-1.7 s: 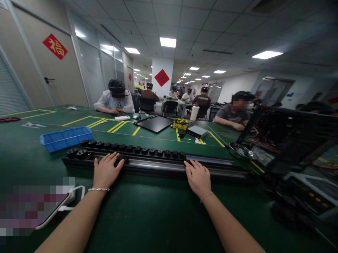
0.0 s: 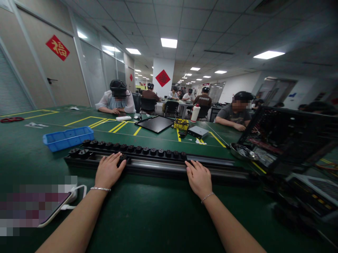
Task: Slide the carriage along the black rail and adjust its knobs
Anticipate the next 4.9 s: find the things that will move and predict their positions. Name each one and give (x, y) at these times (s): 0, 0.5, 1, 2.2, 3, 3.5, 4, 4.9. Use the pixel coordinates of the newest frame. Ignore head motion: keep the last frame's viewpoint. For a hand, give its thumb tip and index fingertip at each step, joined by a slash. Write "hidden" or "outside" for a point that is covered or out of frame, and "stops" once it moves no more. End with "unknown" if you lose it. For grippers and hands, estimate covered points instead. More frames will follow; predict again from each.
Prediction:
left hand: (124, 161)/(122, 155) (125, 161)/(123, 155) (125, 162)/(123, 155) (125, 162)/(125, 156) (128, 161)/(124, 156) (129, 160)/(123, 158) stops
right hand: (189, 167)/(186, 162) (189, 168)/(186, 162) (189, 168)/(186, 162) (189, 168)/(186, 162) (189, 168)/(186, 162) (180, 176)/(181, 173) (179, 181)/(173, 167) (179, 177)/(179, 172)

